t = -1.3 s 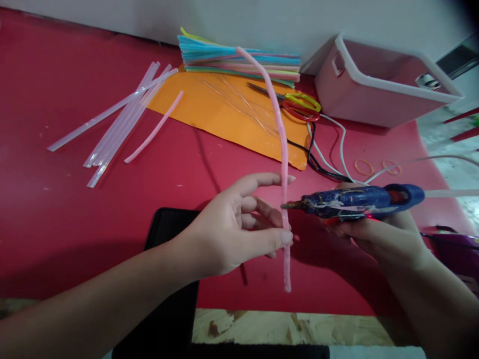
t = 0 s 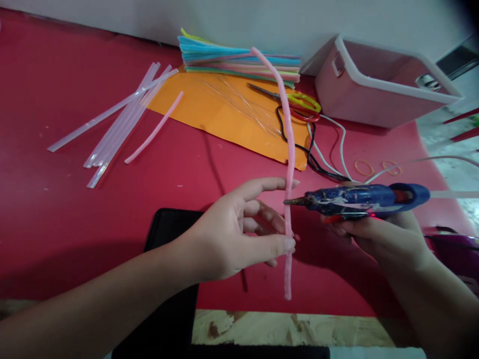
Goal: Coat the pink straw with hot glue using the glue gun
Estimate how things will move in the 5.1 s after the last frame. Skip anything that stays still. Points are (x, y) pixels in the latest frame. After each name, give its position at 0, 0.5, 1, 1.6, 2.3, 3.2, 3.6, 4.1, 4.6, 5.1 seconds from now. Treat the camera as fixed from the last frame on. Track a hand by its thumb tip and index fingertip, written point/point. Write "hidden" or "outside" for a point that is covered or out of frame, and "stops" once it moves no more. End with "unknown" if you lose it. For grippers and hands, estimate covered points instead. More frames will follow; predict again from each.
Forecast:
long pink pipe cleaner (straw): (291, 160) (306, 135) (301, 148) (296, 165) (281, 172) (287, 151) (288, 154) (288, 154) stops
blue hot glue gun: (358, 200) (360, 200) (363, 200) (371, 198) (357, 211) (358, 207) stops
left hand: (306, 247)/(289, 187) (299, 242)/(291, 190) (301, 246)/(295, 190) (299, 248)/(292, 193) (300, 235)/(278, 180) (302, 247)/(287, 182) (303, 244)/(288, 182) (305, 248)/(287, 183) (303, 247)/(290, 184) (302, 248)/(291, 185)
right hand: (334, 224)/(337, 221) (335, 225)/(338, 221) (339, 227)/(339, 218) (341, 225)/(342, 218) (332, 234)/(339, 230) (335, 228)/(339, 220) (335, 230)/(341, 224) (334, 228)/(345, 226) (333, 229)/(338, 221) (334, 227)/(337, 219)

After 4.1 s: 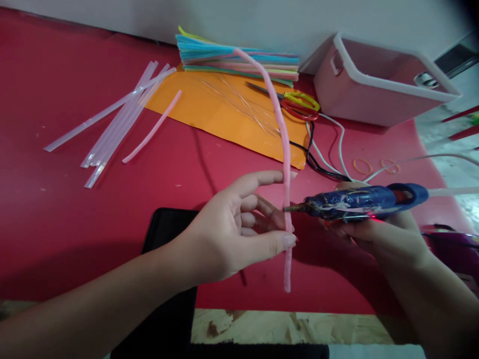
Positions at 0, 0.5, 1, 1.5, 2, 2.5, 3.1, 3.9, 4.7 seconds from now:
long pink pipe cleaner (straw): (287, 153) (289, 155) (289, 154) (290, 158) (291, 161) (293, 165) (286, 172) (280, 166) (284, 161)
blue hot glue gun: (357, 202) (358, 201) (359, 201) (360, 200) (362, 198) (364, 196) (376, 193) (355, 209) (356, 205)
left hand: (304, 246)/(286, 181) (302, 245)/(288, 182) (301, 246)/(290, 183) (303, 248)/(289, 185) (303, 249)/(289, 184) (309, 248)/(292, 188) (302, 243)/(285, 184) (300, 231)/(279, 177) (301, 238)/(285, 179)
right hand: (333, 227)/(344, 225) (332, 227)/(337, 219) (333, 225)/(336, 217) (332, 224)/(333, 217) (334, 223)/(335, 214) (338, 222)/(339, 216) (346, 219)/(348, 218) (332, 229)/(337, 227) (328, 226)/(336, 221)

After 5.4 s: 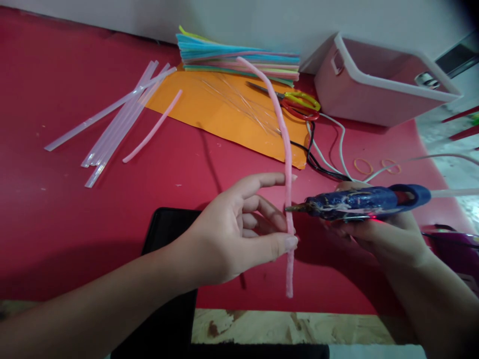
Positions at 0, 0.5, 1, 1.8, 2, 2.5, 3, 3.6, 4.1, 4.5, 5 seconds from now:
long pink pipe cleaner (straw): (288, 160) (289, 161) (290, 164) (293, 166) (276, 148) (321, 104) (285, 142) (292, 147) (287, 160) (296, 141) (308, 143)
blue hot glue gun: (358, 203) (359, 202) (360, 199) (364, 196) (404, 188) (404, 188) (388, 203) (367, 209) (368, 208) (368, 208) (374, 206)
left hand: (303, 247)/(288, 183) (304, 247)/(288, 184) (304, 248)/(288, 184) (302, 250)/(289, 187) (280, 222)/(275, 176) (257, 210)/(260, 159) (292, 219)/(267, 162) (296, 225)/(272, 168) (296, 230)/(284, 181) (297, 235)/(289, 182) (304, 244)/(296, 189)
right hand: (331, 225)/(339, 220) (331, 224)/(337, 216) (332, 222)/(334, 214) (337, 219)/(340, 214) (352, 211)/(352, 214) (350, 209)/(352, 210) (342, 219)/(348, 211) (332, 225)/(335, 220) (330, 223)/(335, 218) (330, 222)/(337, 218) (331, 223)/(339, 211)

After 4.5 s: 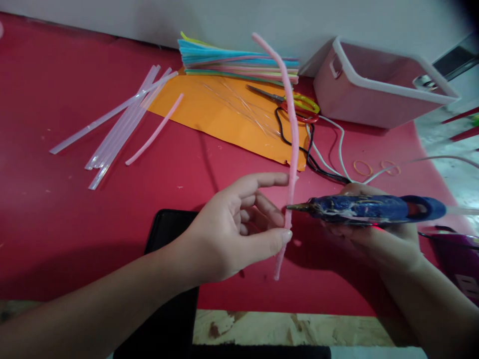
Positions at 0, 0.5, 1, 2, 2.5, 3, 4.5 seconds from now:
long pink pipe cleaner (straw): (295, 144) (307, 146) (310, 150) (313, 152) (314, 152) (310, 162) (309, 140)
blue hot glue gun: (367, 209) (372, 208) (376, 205) (378, 202) (380, 202) (381, 201) (367, 208)
left hand: (297, 236)/(289, 184) (303, 244)/(295, 190) (305, 245)/(297, 190) (305, 250)/(301, 192) (304, 253)/(303, 192) (301, 251)/(304, 195) (303, 248)/(295, 185)
right hand: (329, 224)/(336, 220) (331, 224)/(338, 212) (333, 221)/(341, 211) (335, 223)/(347, 220) (336, 221)/(347, 219) (336, 220)/(346, 215) (330, 224)/(337, 221)

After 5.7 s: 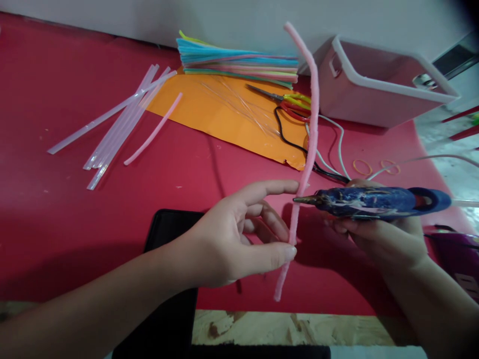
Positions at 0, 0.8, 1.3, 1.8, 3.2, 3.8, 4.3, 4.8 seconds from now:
long pink pipe cleaner (straw): (313, 150) (285, 162) (286, 158) (297, 158) (276, 160) (281, 159) (291, 151) (300, 157)
blue hot glue gun: (372, 202) (366, 208) (360, 208) (363, 202) (361, 207) (355, 206) (358, 203) (360, 200)
left hand: (303, 253)/(300, 189) (294, 232)/(282, 176) (297, 234)/(282, 175) (301, 245)/(290, 182) (295, 226)/(273, 171) (296, 230)/(278, 173) (300, 236)/(287, 176) (300, 246)/(291, 183)
right hand: (332, 221)/(342, 215) (332, 226)/(338, 221) (330, 227)/(335, 222) (330, 224)/(337, 223) (328, 226)/(336, 224) (326, 227)/(334, 226) (327, 224)/(336, 223) (329, 221)/(337, 217)

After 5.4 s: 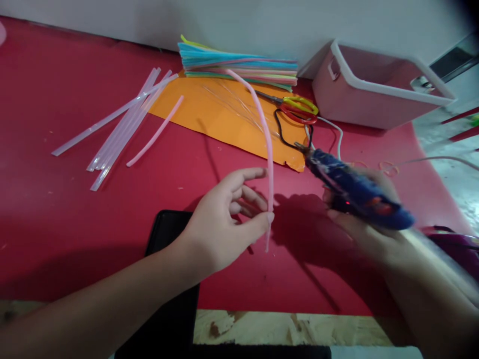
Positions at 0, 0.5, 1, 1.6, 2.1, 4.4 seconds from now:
long pink pipe cleaner (straw): (269, 148) (325, 106) (420, 198) (426, 235) (429, 247) (358, 104)
blue hot glue gun: (356, 189) (292, 207) (291, 203) (291, 203) (291, 203) (380, 250)
left hand: (274, 216)/(266, 177) (263, 219)/(274, 182) (280, 251)/(322, 215) (308, 262)/(305, 249) (298, 246)/(302, 245) (272, 204)/(274, 213)
right hand: (325, 207)/(329, 181) (322, 212)/(294, 194) (335, 235)/(321, 222) (400, 236)/(399, 234) (390, 248)/(392, 247) (329, 238)/(331, 233)

